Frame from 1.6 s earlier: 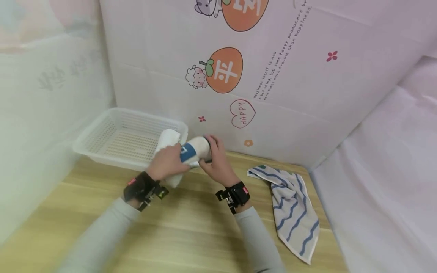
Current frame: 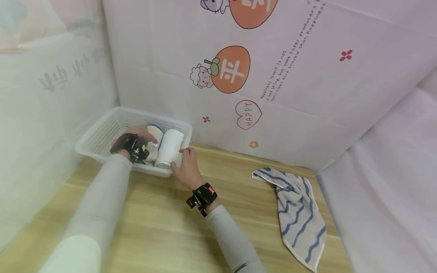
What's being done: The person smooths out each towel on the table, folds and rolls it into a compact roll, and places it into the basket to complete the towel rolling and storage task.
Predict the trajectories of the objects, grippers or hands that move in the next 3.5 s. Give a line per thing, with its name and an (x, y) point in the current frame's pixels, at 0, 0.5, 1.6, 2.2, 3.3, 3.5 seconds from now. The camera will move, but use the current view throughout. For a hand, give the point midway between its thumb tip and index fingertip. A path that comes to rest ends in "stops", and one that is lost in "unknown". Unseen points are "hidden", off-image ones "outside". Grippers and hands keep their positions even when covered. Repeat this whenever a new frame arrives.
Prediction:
blue and green wavy-striped towel: (298, 211) (298, 211) (264, 198) (255, 207) (256, 173) (257, 154)
left hand: (158, 141) (222, 155) (239, 202) (245, 209) (213, 141) (218, 119)
right hand: (181, 157) (255, 178) (241, 215) (278, 200) (321, 172) (335, 156)

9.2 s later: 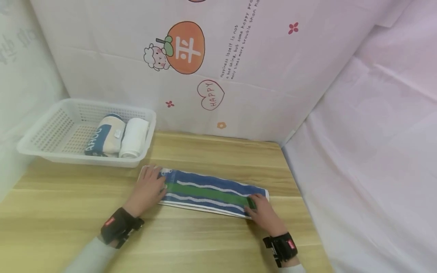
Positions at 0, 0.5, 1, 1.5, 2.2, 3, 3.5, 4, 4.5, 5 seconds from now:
blue and green wavy-striped towel: (206, 193) (212, 186) (218, 181) (219, 182) (214, 182) (201, 169) (189, 174) (184, 176) (187, 176) (190, 163)
left hand: (169, 185) (176, 177) (183, 170) (186, 152) (197, 154) (205, 165) (180, 159) (166, 171) (177, 166) (201, 185)
right hand: (251, 203) (252, 191) (263, 182) (275, 184) (267, 166) (197, 163) (202, 166) (203, 177) (203, 176) (203, 182)

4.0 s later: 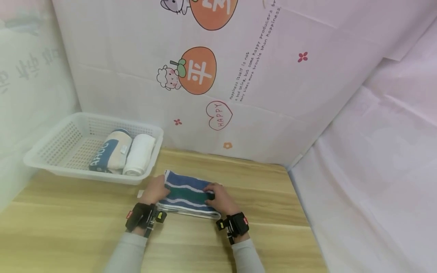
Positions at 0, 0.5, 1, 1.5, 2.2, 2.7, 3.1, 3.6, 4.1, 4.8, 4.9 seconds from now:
blue and green wavy-striped towel: (188, 195) (191, 195) (195, 181) (197, 184) (197, 183) (197, 185) (196, 185) (197, 188) (194, 189) (196, 198) (198, 197)
left hand: (170, 188) (182, 183) (205, 206) (197, 206) (196, 205) (196, 196) (196, 194) (198, 201) (199, 193) stops
right hand: (207, 196) (207, 196) (207, 202) (202, 211) (197, 208) (205, 198) (205, 204) (205, 199) (203, 201) (204, 192) (205, 195)

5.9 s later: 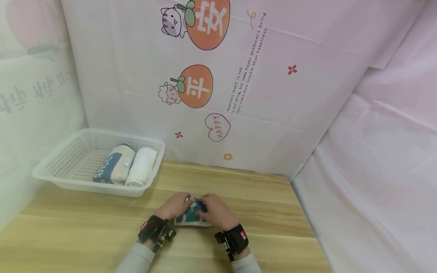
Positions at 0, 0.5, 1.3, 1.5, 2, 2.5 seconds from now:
blue and green wavy-striped towel: (193, 212) (196, 208) (194, 211) (195, 212) (184, 184) (117, 142)
left hand: (197, 201) (200, 207) (197, 216) (195, 220) (184, 193) (119, 155)
right hand: (201, 208) (200, 209) (202, 213) (201, 214) (188, 188) (154, 161)

